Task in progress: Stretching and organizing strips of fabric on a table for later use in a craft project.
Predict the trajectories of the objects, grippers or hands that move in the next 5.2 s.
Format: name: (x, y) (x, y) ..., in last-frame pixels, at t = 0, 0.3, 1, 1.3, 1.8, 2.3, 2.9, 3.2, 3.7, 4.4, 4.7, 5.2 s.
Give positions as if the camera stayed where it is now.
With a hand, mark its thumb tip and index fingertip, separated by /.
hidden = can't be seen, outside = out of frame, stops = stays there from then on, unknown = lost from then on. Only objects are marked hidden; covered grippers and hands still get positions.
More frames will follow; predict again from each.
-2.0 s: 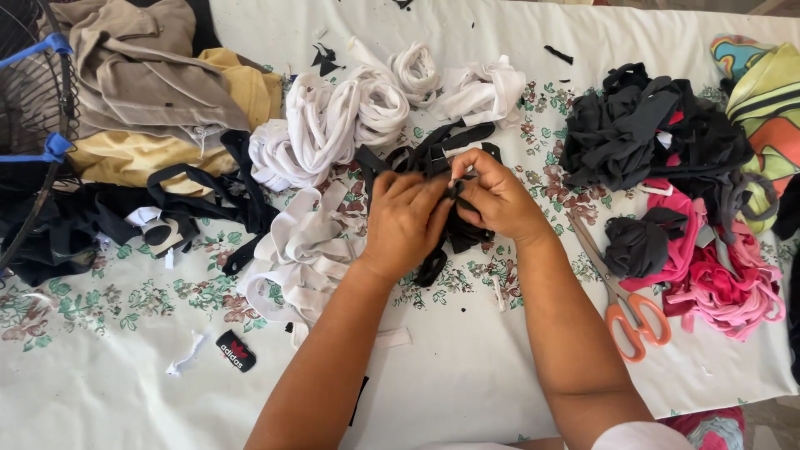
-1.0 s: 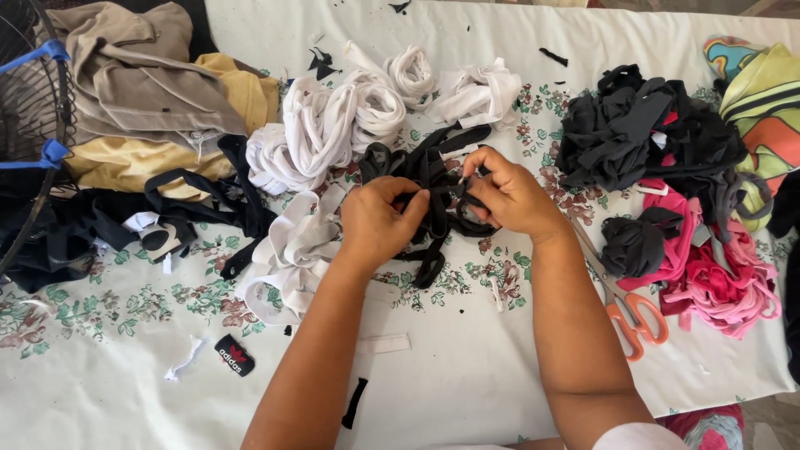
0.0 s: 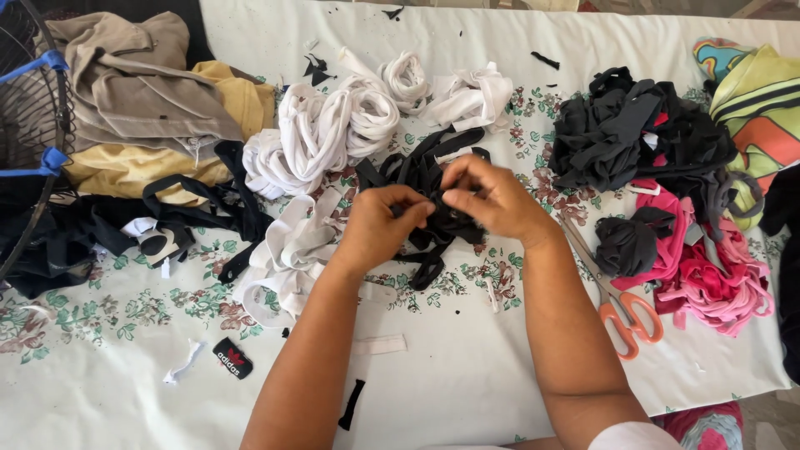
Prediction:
long black fabric strip: (432, 210) (424, 195) (410, 196) (403, 185) (407, 185) (408, 196) (431, 189) (436, 196) stops
left hand: (429, 213)/(426, 211) (371, 166)/(372, 172) (330, 157)/(340, 156) (303, 154)/(320, 149) (314, 156)/(326, 155) (313, 160)/(325, 161) (445, 205)/(436, 202) (426, 192)/(430, 197) (407, 191)/(407, 193) (441, 215)/(435, 191) (429, 200)/(432, 191) (418, 189)/(418, 189)
right hand: (444, 201)/(447, 195) (518, 135)/(524, 154) (445, 169)/(464, 144) (459, 161)/(467, 161) (466, 164)/(467, 153) (510, 132)/(506, 138) (460, 173)/(461, 171) (463, 169)/(460, 170) (475, 186)/(470, 175) (451, 180)/(453, 183) (449, 181)/(450, 183) (464, 179)/(454, 178)

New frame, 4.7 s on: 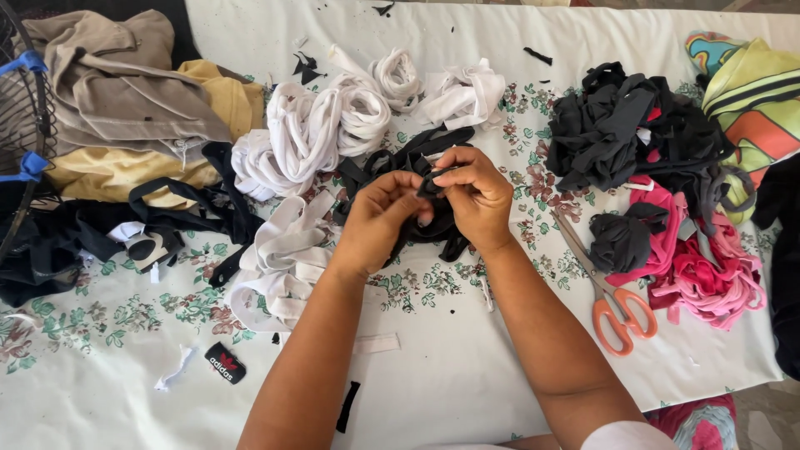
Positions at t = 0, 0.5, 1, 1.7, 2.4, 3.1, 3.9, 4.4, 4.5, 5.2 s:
long black fabric strip: (425, 188) (426, 194) (432, 189) (427, 191) (431, 192) (417, 197) (430, 187) (411, 193) (390, 191) (385, 184)
left hand: (421, 198)/(425, 188) (410, 187)/(411, 186) (401, 184)/(399, 184) (426, 199)/(433, 199) (411, 193)/(408, 198) (395, 175)/(383, 205) (372, 164)/(363, 204) (381, 167)/(399, 170) (416, 185)/(424, 180) (258, 148)/(277, 166)
right hand: (442, 177)/(442, 180) (457, 175)/(447, 175) (474, 151)/(475, 158) (452, 162)/(442, 162) (482, 140)/(493, 176) (436, 179)/(450, 202) (504, 126)/(511, 164) (427, 170)/(442, 196) (417, 178)/(437, 201) (485, 140)/(496, 179)

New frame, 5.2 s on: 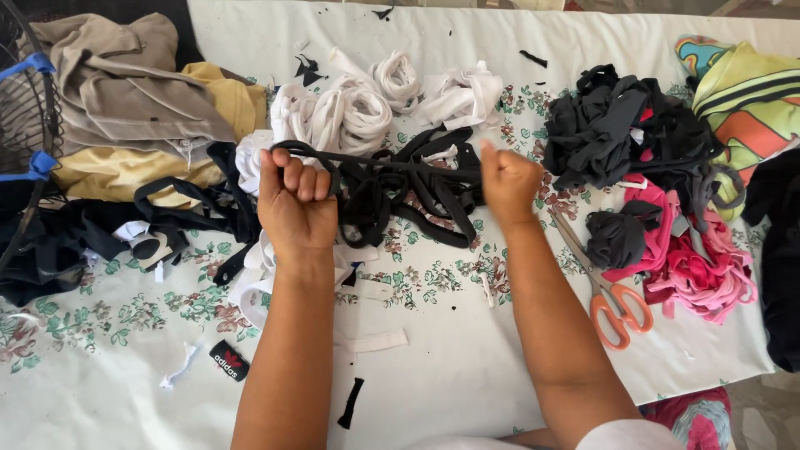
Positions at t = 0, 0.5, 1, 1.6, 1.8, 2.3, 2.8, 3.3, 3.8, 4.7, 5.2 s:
long black fabric strip: (389, 185) (400, 187) (393, 186) (389, 181) (374, 183) (402, 187) (404, 177) (408, 185) (407, 193) (385, 177) (399, 189)
left hand: (264, 149)/(284, 166) (448, 204)/(444, 229) (319, 151)/(346, 142) (324, 150)/(333, 172) (292, 149)/(309, 136) (392, 168)/(400, 196) (442, 200)/(423, 167) (384, 166)/(406, 165) (455, 225)/(437, 216) (352, 155)/(373, 149) (387, 180)/(375, 195)
right hand: (486, 142)/(497, 180) (479, 151)/(493, 186) (450, 157)/(469, 196) (520, 131)/(524, 169) (467, 159)/(475, 195) (503, 133)/(508, 171) (437, 181)/(453, 200) (473, 144)/(487, 180) (449, 165)/(464, 194) (452, 171)/(455, 195) (502, 137)/(518, 162)

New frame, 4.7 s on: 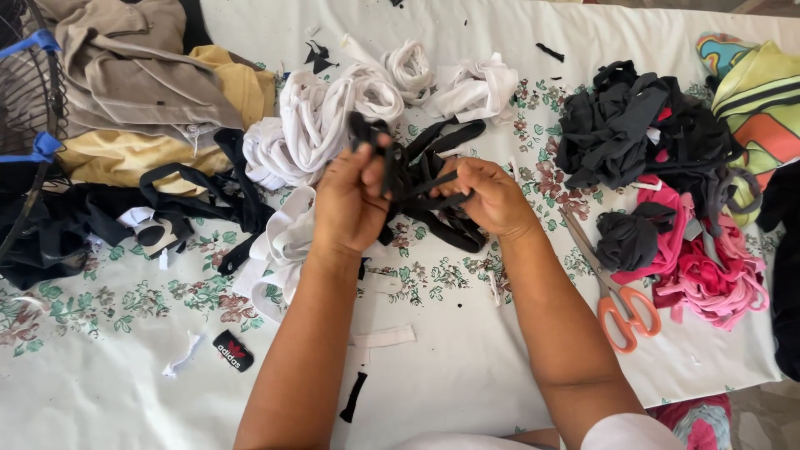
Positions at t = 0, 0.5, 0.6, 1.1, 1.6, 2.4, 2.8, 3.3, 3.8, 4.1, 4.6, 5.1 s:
long black fabric strip: (395, 169) (408, 182) (400, 180) (394, 169) (431, 198) (350, 162) (403, 166) (401, 170) (406, 206) (420, 221) (392, 181) (439, 255)
left hand: (362, 145)/(383, 140) (396, 171)/(383, 187) (381, 168)/(369, 184) (394, 167)/(392, 149) (446, 234)/(434, 232) (322, 156)/(325, 135) (408, 176)/(411, 160) (413, 192)/(413, 164) (404, 191)/(417, 211) (437, 234)/(417, 235) (369, 157)/(398, 163) (460, 253)/(454, 275)
right hand: (463, 165)/(465, 189) (514, 131)/(529, 157) (558, 126)/(570, 159) (526, 189)/(515, 209) (469, 160)/(474, 184) (483, 183)/(500, 208) (448, 182)/(447, 201) (432, 191)/(441, 219) (493, 138)/(501, 165) (493, 137)/(506, 169) (439, 168)/(446, 192) (514, 131)/(519, 167)

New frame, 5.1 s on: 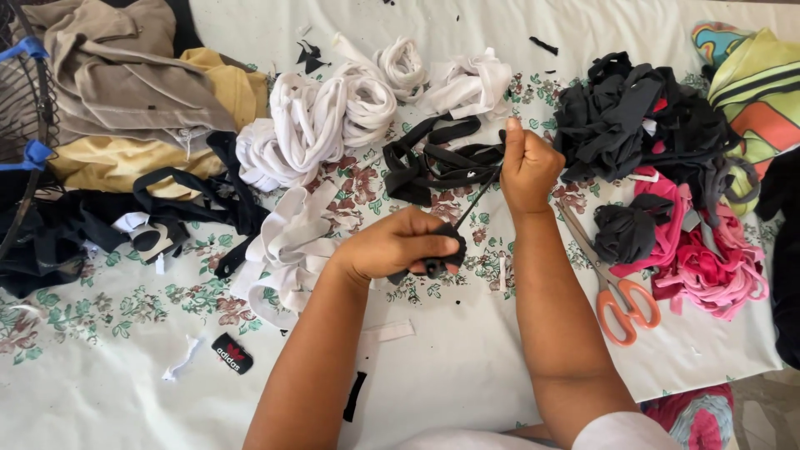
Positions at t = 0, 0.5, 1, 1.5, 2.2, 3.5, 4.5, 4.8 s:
long black fabric strip: (436, 247) (397, 165) (418, 216) (402, 185) (429, 229) (427, 235) (390, 184) (419, 165)
left hand: (456, 245)/(452, 267) (380, 155)/(398, 142) (407, 191)/(425, 211) (439, 191)/(403, 201) (446, 231)/(424, 244) (452, 214)/(429, 241) (371, 159)/(401, 173) (422, 182)/(427, 187)
right hand: (510, 121)/(516, 158) (434, 157)/(440, 182) (488, 124)/(493, 160) (478, 145)/(474, 176) (513, 123)/(515, 161) (513, 125)/(511, 157) (443, 164)/(432, 163) (445, 148)/(447, 142)

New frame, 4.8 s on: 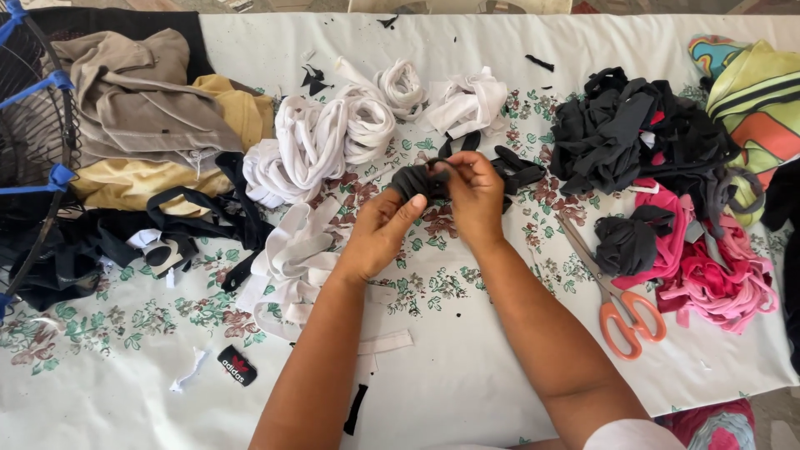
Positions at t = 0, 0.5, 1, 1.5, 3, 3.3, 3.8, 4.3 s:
long black fabric strip: (418, 184) (395, 180) (431, 202) (432, 202) (412, 115) (402, 110) stops
left hand: (420, 200)/(426, 205) (411, 196)/(414, 192) (402, 200)/(412, 228) (421, 199)/(425, 209) (384, 177)/(372, 168) (383, 178)/(370, 169) (391, 181)/(390, 180) (389, 180)/(389, 181)
right hand: (443, 167)/(445, 161) (404, 210)/(415, 165) (415, 235)/(407, 166) (415, 227)/(409, 192) (426, 100)/(426, 95) (431, 125)/(430, 101) (559, 172)/(568, 156) (614, 164)/(636, 145)

